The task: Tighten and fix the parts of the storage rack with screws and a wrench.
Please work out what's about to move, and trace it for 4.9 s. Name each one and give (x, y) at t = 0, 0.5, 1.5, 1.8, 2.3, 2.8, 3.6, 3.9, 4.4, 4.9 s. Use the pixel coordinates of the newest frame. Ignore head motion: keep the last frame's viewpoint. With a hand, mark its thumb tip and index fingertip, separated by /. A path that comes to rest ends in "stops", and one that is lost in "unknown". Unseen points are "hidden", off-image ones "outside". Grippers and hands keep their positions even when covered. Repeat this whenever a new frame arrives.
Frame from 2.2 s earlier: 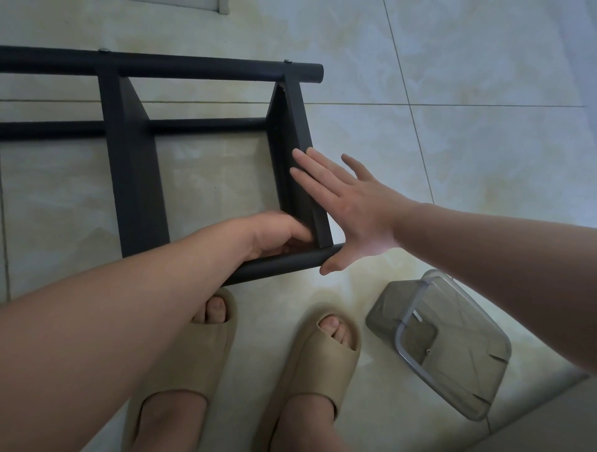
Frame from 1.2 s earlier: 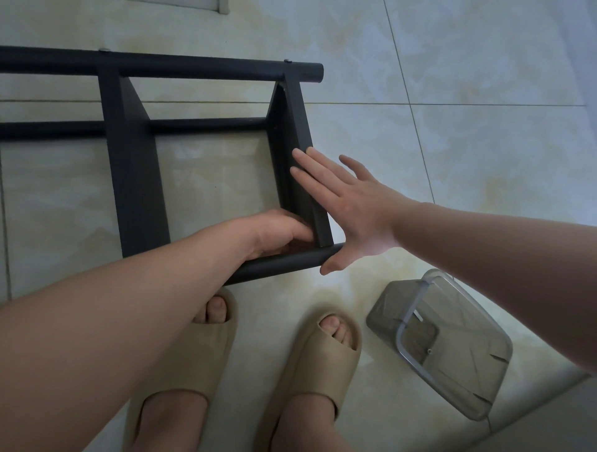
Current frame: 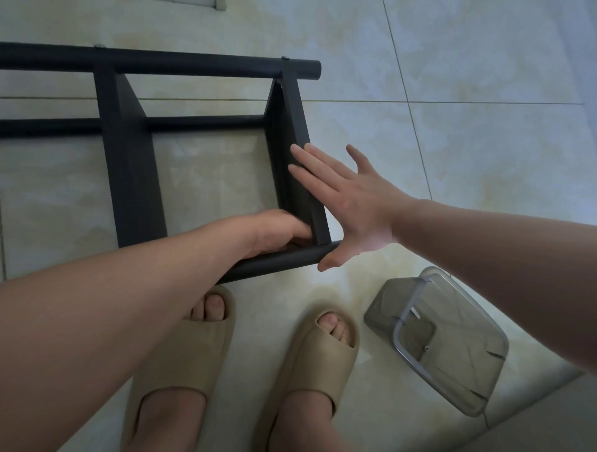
left hand: (312, 240)/(316, 248) (311, 240)/(313, 242) (308, 241)/(312, 238) (313, 239)/(315, 244) (312, 237)/(318, 241) (307, 244)/(315, 243) (310, 242)/(308, 243) (309, 240)/(311, 236) (311, 238)/(313, 240) (313, 236)/(317, 242)

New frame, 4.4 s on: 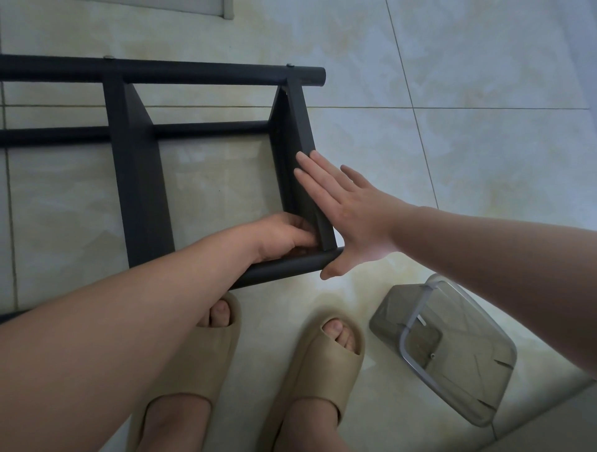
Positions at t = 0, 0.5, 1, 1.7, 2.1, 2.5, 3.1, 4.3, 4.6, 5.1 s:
black metal storage rack: (141, 174) (140, 174) (141, 174) (143, 173) (153, 167) (128, 172) (123, 207) (126, 151) (126, 144) (126, 144)
left hand: (317, 245)/(319, 247) (318, 243)/(323, 249) (315, 248)/(321, 245) (314, 248)/(320, 248) (278, 261)/(261, 282) (190, 279)/(204, 270) (114, 223)/(215, 191) (283, 186)/(281, 97) (490, 267)/(483, 208) (452, 331)/(432, 286)
right hand: (316, 277)/(297, 167) (316, 277)/(297, 167) (316, 278)/(297, 168) (318, 277)/(297, 168) (301, 287)/(289, 230) (316, 275)/(290, 238) (339, 325)/(385, 158) (404, 241)/(424, 163) (504, 334)/(516, 260) (466, 341)/(453, 319)

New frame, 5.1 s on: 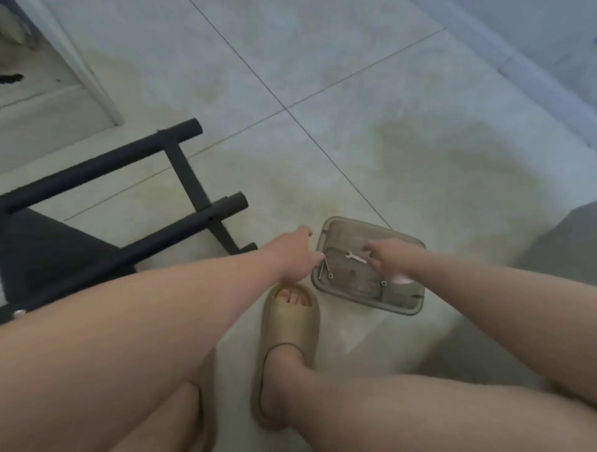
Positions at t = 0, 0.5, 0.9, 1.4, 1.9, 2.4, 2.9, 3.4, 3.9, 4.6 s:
black metal storage rack: (79, 247) (79, 247) (79, 247) (79, 247) (95, 227) (90, 224) (84, 221) (81, 222) (78, 223) (70, 224)
silver bolt: (326, 267) (336, 257) (343, 250) (312, 235) (196, 237) (205, 231) (205, 227) (207, 227) (208, 227) hidden
left hand: (322, 252)/(309, 230) (322, 259)/(314, 272) (319, 256)/(313, 269) (255, 266)/(241, 277) (170, 200)/(171, 199) (208, 195)/(194, 209) (213, 194)/(211, 213) (213, 196)/(210, 215) (214, 198)/(213, 216) (210, 202)/(211, 220)
right hand: (368, 257)/(362, 247) (330, 265)/(334, 259) (342, 260)/(346, 258) (333, 224)/(321, 230) (236, 232)/(225, 232) (234, 238)/(230, 235) (231, 234)/(227, 233) (230, 236)/(226, 234) (224, 234)/(216, 233) (224, 228)/(224, 234)

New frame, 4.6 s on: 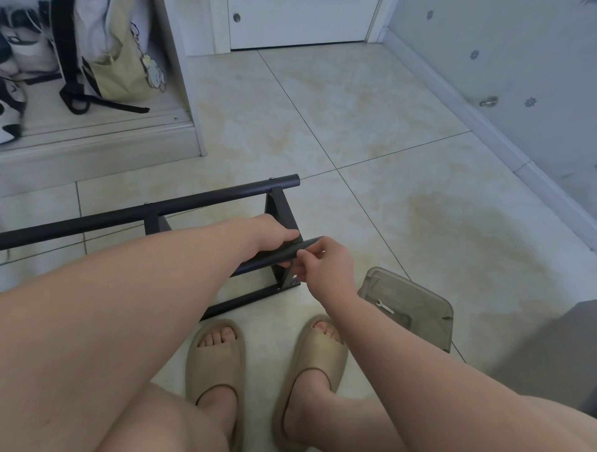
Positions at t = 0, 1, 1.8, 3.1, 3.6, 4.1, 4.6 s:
black metal storage rack: (155, 226) (155, 237) (157, 238) (157, 238) (157, 238) (156, 245) (164, 269)
small silver nut: (418, 342) (418, 342) hidden (397, 268) (322, 206) hidden hidden
left hand: (297, 233)/(289, 247) (284, 221)/(273, 216) (366, 304)/(351, 287) (353, 264)/(354, 281) (284, 208)/(312, 232) (271, 238)/(257, 251) (296, 254)/(282, 271)
right hand: (306, 255)/(308, 260) (328, 256)/(329, 250) (426, 334)/(415, 331) (396, 269)/(398, 268) (326, 205)/(318, 204) (303, 258)/(308, 236) (303, 282)/(317, 276)

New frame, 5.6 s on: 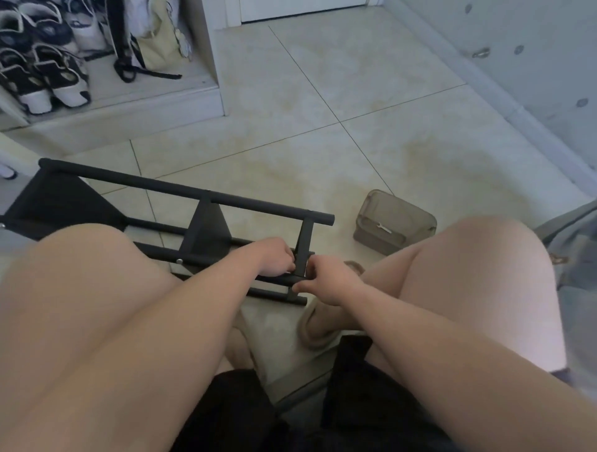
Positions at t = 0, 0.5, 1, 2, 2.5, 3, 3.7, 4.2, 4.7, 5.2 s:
left hand: (291, 266)/(292, 275) (279, 271)/(286, 285) (273, 253)/(284, 264) (291, 277)/(292, 280) (287, 279)/(281, 279) (290, 279)/(287, 285) stops
right hand: (292, 289)/(307, 277) (287, 297)/(304, 217) stops

